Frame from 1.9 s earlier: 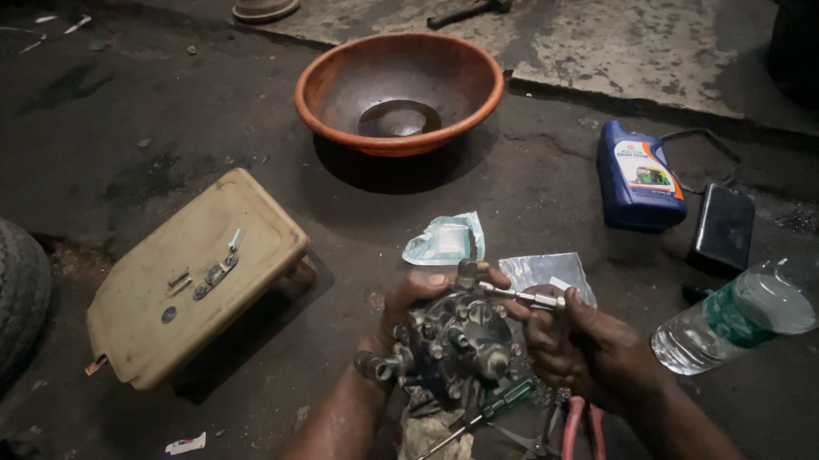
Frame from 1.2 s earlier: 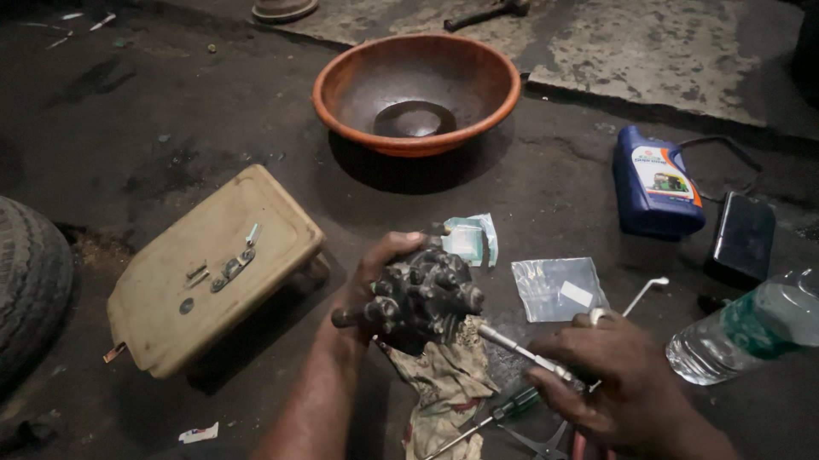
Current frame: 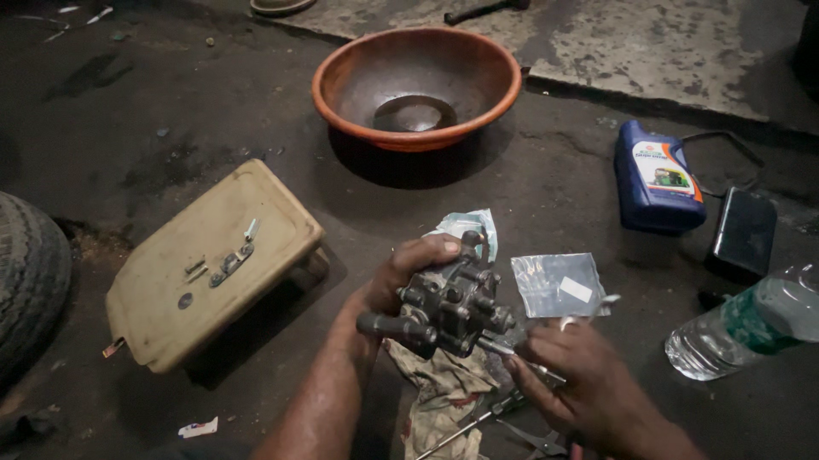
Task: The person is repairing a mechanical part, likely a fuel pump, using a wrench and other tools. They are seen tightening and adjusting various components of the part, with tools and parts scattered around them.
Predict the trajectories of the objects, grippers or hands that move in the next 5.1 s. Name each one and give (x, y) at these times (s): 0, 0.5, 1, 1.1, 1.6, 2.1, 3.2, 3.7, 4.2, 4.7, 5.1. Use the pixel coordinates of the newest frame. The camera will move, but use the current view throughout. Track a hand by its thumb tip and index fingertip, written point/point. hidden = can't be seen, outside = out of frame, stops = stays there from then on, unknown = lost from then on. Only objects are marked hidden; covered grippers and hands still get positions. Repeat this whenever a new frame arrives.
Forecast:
dark metal fuel pump: (450, 304) (461, 307) (475, 297) (482, 297) (498, 302) (518, 305) (491, 309) (501, 298) (452, 293) (460, 304) (467, 302)
silver L-shaped socket wrench: (569, 363) (566, 368) (589, 349) (593, 347) (589, 328) (588, 327) (610, 332) (552, 352) (594, 329) stops
left hand: (452, 245)/(476, 267) (454, 253)/(481, 260) (464, 244)/(490, 251) (462, 244)/(492, 247) (481, 251)/(505, 245) (508, 276)/(517, 249) (486, 254)/(508, 277) (516, 302)/(519, 260) (443, 234)/(466, 243) (457, 250)/(467, 266) (464, 248)/(477, 269)
right hand: (515, 370)/(523, 381) (516, 361)/(535, 387) (544, 335)/(558, 347) (542, 332)/(556, 346) (594, 305)/(576, 301) (595, 313)/(570, 304) (575, 348)/(575, 337) (543, 306)/(537, 327) (525, 357)/(537, 340) (507, 371)/(518, 356) (514, 374)/(526, 361)

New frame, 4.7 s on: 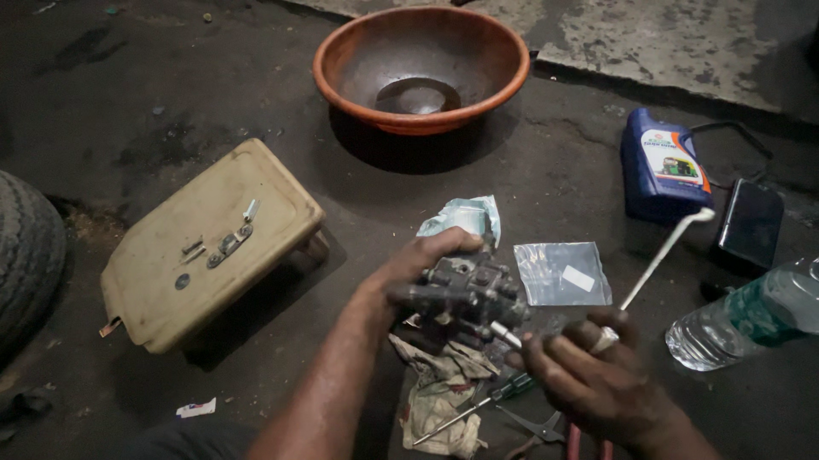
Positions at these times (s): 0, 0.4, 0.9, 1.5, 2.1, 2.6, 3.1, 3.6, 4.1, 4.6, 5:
dark metal fuel pump: (467, 296) (474, 294) (474, 292) (451, 274) (475, 299) (495, 304) (535, 310) (474, 278) (486, 299) (490, 312) (479, 310)
silver L-shaped socket wrench: (607, 335) (606, 331) (563, 360) (594, 328) (599, 329) (585, 357) (589, 339) (614, 332) (611, 322) (615, 340) (606, 341)
left hand: (466, 241)/(475, 258) (473, 239)/(485, 261) (479, 239)/(485, 258) (446, 218)/(460, 216) (481, 244)/(495, 260) (498, 246)/(507, 234) (543, 276)/(541, 245) (463, 230)/(480, 240) (483, 238)/(506, 255) (482, 255)/(497, 277) (470, 255)/(489, 265)
right hand: (514, 366)/(526, 351) (522, 370)/(535, 357) (520, 361)/(523, 353) (560, 321)/(558, 319) (524, 374)/(536, 359) (559, 331)/(572, 372) (585, 321)/(572, 347) (565, 321)/(574, 325) (530, 370)/(556, 365) (555, 343)/(588, 384) (558, 331)/(564, 346)

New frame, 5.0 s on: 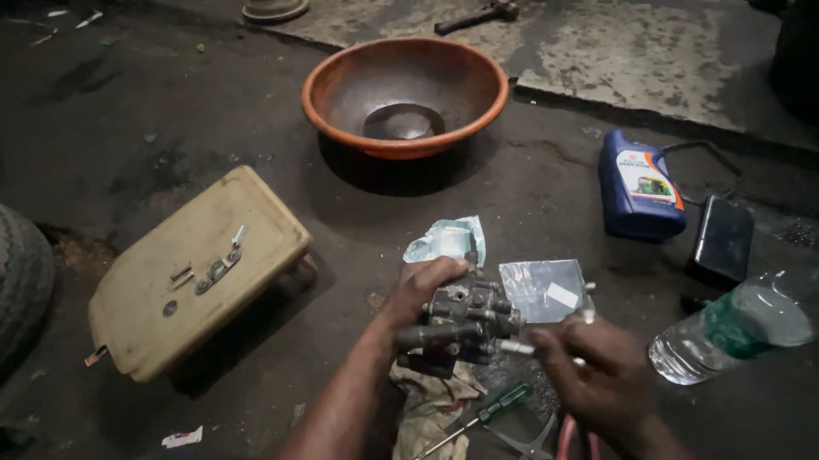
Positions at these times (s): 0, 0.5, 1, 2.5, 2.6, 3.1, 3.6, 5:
dark metal fuel pump: (463, 321) (474, 325) (486, 321) (482, 338) (485, 338) (495, 341) (470, 325) (499, 353)
silver L-shaped socket wrench: (581, 345) (599, 324) (588, 344) (623, 319) (621, 319) (610, 334) (635, 306) (603, 334)
left hand: (453, 268)/(472, 277) (477, 266)/(495, 283) (488, 272)/(490, 271) (483, 285)/(504, 295) (481, 284)/(505, 294) (498, 289)/(511, 292) (457, 275)/(491, 282) (502, 296)/(522, 294)
right hand: (536, 338)/(543, 351) (539, 338)/(544, 332) (558, 320)/(568, 353) (559, 321)/(573, 338) (556, 329)/(568, 331) (569, 312)/(582, 345) (582, 298)/(593, 322) (580, 301)/(580, 331)

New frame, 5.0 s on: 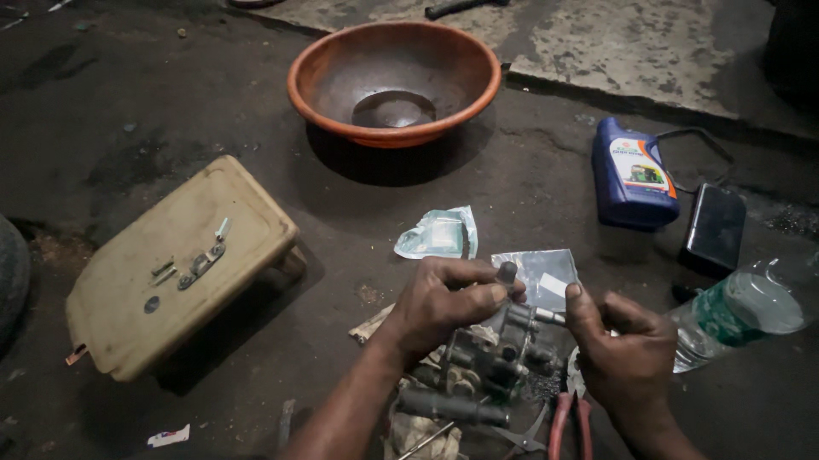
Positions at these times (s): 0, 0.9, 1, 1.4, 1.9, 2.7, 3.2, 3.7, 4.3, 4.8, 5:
dark metal fuel pump: (493, 351) (441, 323) (441, 325) (443, 344) (451, 336) (437, 308) (438, 308) (453, 310) (448, 291) (414, 355) (411, 379)
silver L-shaped socket wrench: (599, 330) (619, 328) (620, 330) (604, 336) (597, 330) (572, 333) (552, 341) (543, 348) (560, 331) (558, 382) (551, 393)
left hand: (495, 293)/(516, 290) (414, 262)/(464, 264) (416, 262)/(467, 263) (446, 282)/(480, 285) (449, 279)/(483, 284) (425, 250)/(459, 261) (426, 245)/(463, 259) (438, 256)/(466, 263) (439, 239)/(443, 245) (449, 305)/(408, 316) (442, 335)/(416, 326)
right hand: (576, 296)/(575, 327) (525, 330)/(553, 359) (533, 331)/(550, 348) (514, 356)/(535, 367) (520, 332)/(550, 369) (509, 340)/(540, 365) (514, 340)/(531, 364) (565, 308)/(539, 342) (554, 317)/(552, 330) (505, 410)/(509, 381) (528, 371)/(523, 367)

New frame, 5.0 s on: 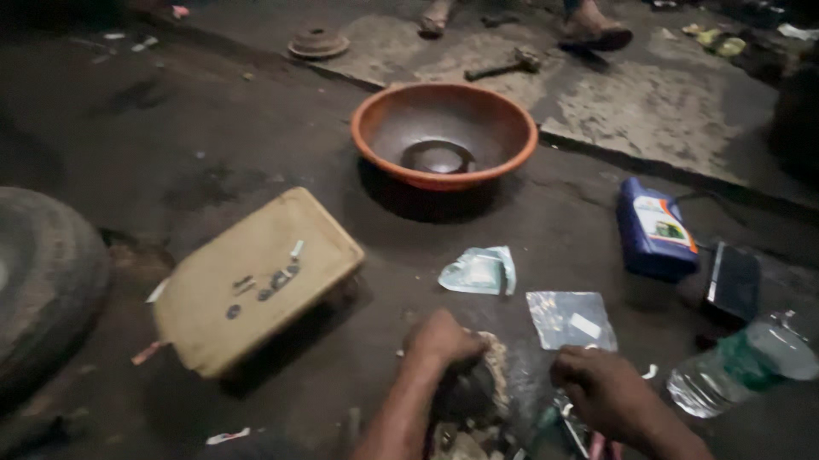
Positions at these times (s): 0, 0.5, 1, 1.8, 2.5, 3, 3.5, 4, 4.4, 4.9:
dark metal fuel pump: (463, 383) (475, 377) (475, 377) (475, 377) (475, 377) (475, 377) (475, 377) (475, 377) (479, 382) (462, 316)
silver L-shaped socket wrench: (595, 399) (575, 383) stops
small metal bolt: (242, 281) (242, 281) (245, 278) (375, 193) (469, 267) (519, 292) (569, 317) (617, 341) (609, 341) (591, 342)
small metal bolt: (244, 289) (244, 289) (234, 284) (240, 276) (245, 280) (317, 296) (385, 311) (450, 326) hidden hidden
small metal bracket: (279, 281) (279, 281) (279, 281) (279, 281) (224, 260) (245, 276) stops
left hand: (490, 346)/(462, 339) (444, 328)/(430, 320) (223, 279)/(230, 264) (244, 269)/(243, 258) (228, 271)/(216, 257) (382, 289)/(370, 269) (477, 399)/(491, 333) (452, 334)/(455, 323) (491, 376)/(451, 322) (454, 299)/(437, 269)
right hand: (568, 384)/(563, 380) (451, 280)/(449, 264) (245, 290)/(233, 281) (365, 202)/(360, 202) (467, 264)/(462, 267) (547, 316)/(542, 315) (566, 348)/(556, 341) (637, 340)/(627, 333) (628, 337)/(617, 333) (610, 343)/(603, 336)

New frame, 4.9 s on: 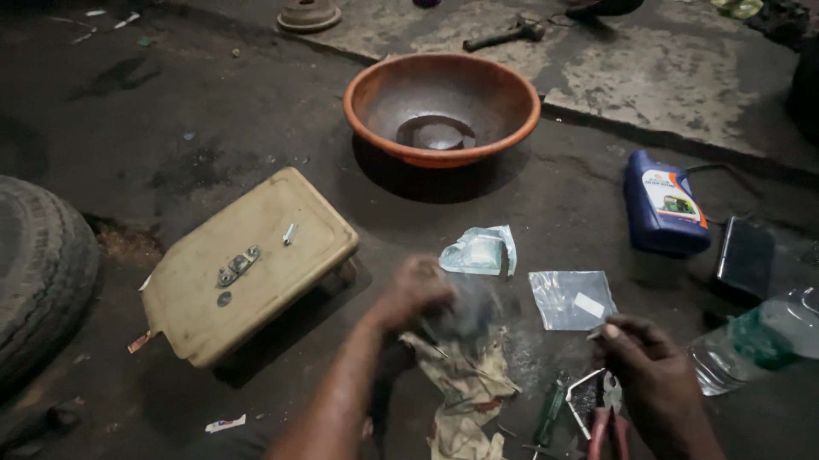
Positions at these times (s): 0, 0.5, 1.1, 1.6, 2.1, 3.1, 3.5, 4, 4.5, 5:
dark metal fuel pump: (461, 309) (469, 327) (478, 333) (482, 333) (487, 344) (482, 348) stops
small metal bolt: (596, 333) (568, 339) (527, 354) (531, 349) (531, 366) (524, 376) (525, 374) (518, 388) (519, 386) hidden
small metal bracket: (238, 266) (238, 266) (238, 266) (238, 266) (238, 266) (238, 266) (238, 266) (238, 266) (230, 257) (185, 237)
left hand: (453, 291)/(436, 260) (458, 308)/(427, 299) (473, 317)/(431, 300) (474, 318)/(432, 303) (495, 332)/(431, 299) (485, 338)/(426, 300) (484, 338)/(434, 309) (492, 352)/(447, 316) (238, 266)/(235, 245) (194, 240)/(200, 230)
right hand: (616, 335)/(609, 327) (586, 340)/(585, 330) (538, 353)/(538, 342) (542, 348)/(542, 340) (542, 372)/(539, 362) (534, 388)/(531, 361) (539, 389)/(536, 377) (537, 404)/(531, 383) (534, 390)/(535, 374) (534, 379)/(537, 371)

